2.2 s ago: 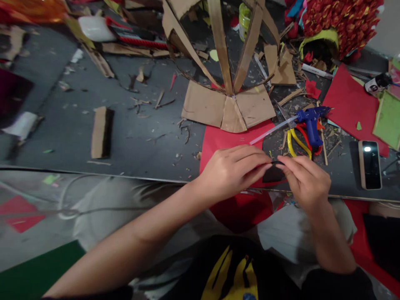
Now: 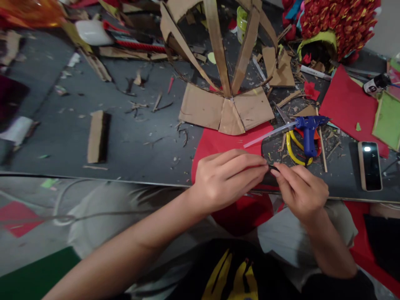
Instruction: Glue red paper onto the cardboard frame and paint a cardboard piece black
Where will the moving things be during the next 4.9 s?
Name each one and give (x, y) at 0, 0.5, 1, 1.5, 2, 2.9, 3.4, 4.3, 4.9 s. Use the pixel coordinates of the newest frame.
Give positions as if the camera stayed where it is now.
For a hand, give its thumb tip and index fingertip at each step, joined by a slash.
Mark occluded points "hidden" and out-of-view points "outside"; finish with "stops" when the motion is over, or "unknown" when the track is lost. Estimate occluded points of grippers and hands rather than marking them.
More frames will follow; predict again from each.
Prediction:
left hand: (263, 172)/(262, 173) (264, 173)/(265, 170) (264, 169)/(264, 167) (264, 170)/(264, 167) (264, 173)/(265, 168) (265, 172)/(266, 170) (250, 165)/(255, 167) (266, 169)/(268, 168) (263, 170)/(264, 166)

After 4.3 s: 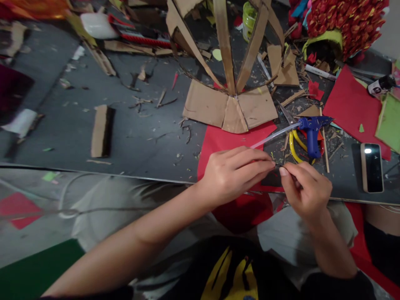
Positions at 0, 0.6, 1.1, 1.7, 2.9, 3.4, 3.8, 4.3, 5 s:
left hand: (269, 168)/(271, 167) (266, 169)/(268, 165) (264, 170)/(269, 166) (259, 163)/(266, 168) (270, 169)/(268, 169) (270, 171)/(274, 171) (269, 172)/(270, 176) (270, 177)/(269, 182) (268, 170)/(276, 167)
right hand: (282, 172)/(280, 169) (280, 172)/(278, 170) (280, 174)/(279, 171) (281, 173)/(279, 170) (281, 174)/(280, 167) (285, 175)/(281, 171) (283, 174)/(277, 172) (279, 176)/(275, 176) (286, 175)/(280, 172)

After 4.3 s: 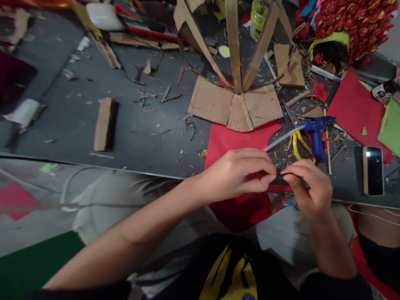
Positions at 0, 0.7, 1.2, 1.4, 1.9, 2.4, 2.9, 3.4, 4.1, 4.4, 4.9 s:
left hand: (274, 177)/(273, 182) (273, 170)/(280, 168) (276, 176)/(275, 178) (273, 174)/(271, 173) (272, 175)/(270, 177) (275, 176)/(272, 179) (271, 174)/(263, 178) (272, 175)/(265, 180) (278, 181)/(274, 185) (275, 176)/(271, 179) (276, 181)/(274, 186)
right hand: (283, 176)/(279, 176) (291, 175)/(284, 173) (287, 176)/(283, 170) (285, 175)/(279, 168) (285, 178)/(277, 176) (288, 178)/(284, 178) (284, 177)/(278, 177) (286, 176)/(278, 176) (291, 176)/(284, 181) (289, 174)/(280, 177) (294, 178)/(285, 182)

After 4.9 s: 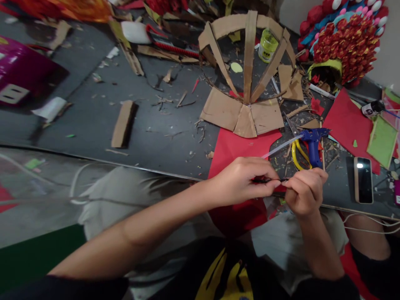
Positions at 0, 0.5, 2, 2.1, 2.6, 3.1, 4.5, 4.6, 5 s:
left hand: (277, 183)/(275, 188) (274, 177)/(268, 178) (279, 180)/(275, 188) (278, 179)/(274, 186) (277, 180)/(273, 184) (278, 180)/(274, 182) (280, 186)/(278, 189) (282, 186)/(280, 189) (285, 186)/(282, 195)
right hand: (293, 181)/(284, 184) (287, 176)/(279, 177) (292, 181)/(286, 187) (292, 182)/(288, 188) (295, 180)/(293, 177) (284, 178)/(283, 176) (294, 179)/(288, 183) (295, 180)/(289, 184) (294, 183)/(290, 187)

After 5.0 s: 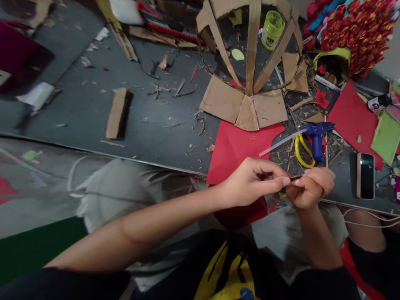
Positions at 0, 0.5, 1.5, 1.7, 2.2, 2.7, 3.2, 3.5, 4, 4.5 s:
small black cardboard piece: (291, 178) (293, 171) (286, 171) (284, 169) (286, 173) (286, 173) (288, 178) (290, 185) (292, 192) (288, 183)
left hand: (290, 181)/(286, 190) (286, 172)/(282, 181) (284, 173)/(278, 173) (283, 172)/(277, 170) (285, 180)/(281, 175) (283, 179)/(281, 173) (287, 185)/(282, 181) (287, 193)/(286, 186) (291, 199)/(288, 198) (286, 190)/(284, 186)
right hand: (298, 178)/(294, 183) (299, 179)/(296, 185) (291, 175)/(287, 172) (287, 174)/(287, 172) (297, 174)/(288, 176) (293, 174)/(285, 177) (292, 181)/(286, 187) (291, 188)/(289, 194) (292, 191)/(292, 205) (292, 188)/(285, 193)

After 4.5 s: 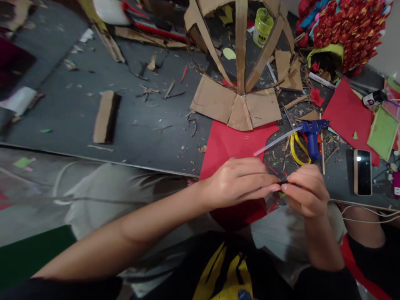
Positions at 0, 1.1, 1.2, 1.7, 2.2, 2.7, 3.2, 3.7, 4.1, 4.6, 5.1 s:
small black cardboard piece: (282, 182) (281, 180) (281, 180) (280, 181) (283, 178) (278, 174) (272, 174) (270, 175) (273, 176) (274, 176) (271, 176)
left hand: (279, 190)/(277, 185) (279, 187)/(276, 184) (278, 187)/(276, 184) (277, 187)/(274, 183) (277, 184)/(277, 182) (271, 169)/(276, 166) (261, 160)/(266, 168) (261, 162)/(265, 170) (265, 167)/(268, 174) (272, 170)/(271, 171) (261, 163)/(266, 172)
right hand: (286, 187)/(280, 192) (286, 183)/(278, 190) (288, 182)/(279, 190) (288, 180)/(279, 188) (284, 181)/(284, 182) (282, 173)/(278, 167) (278, 175)/(272, 166) (276, 174)/(274, 168) (280, 177)/(277, 170) (281, 177)/(276, 171) (278, 177)/(272, 172)

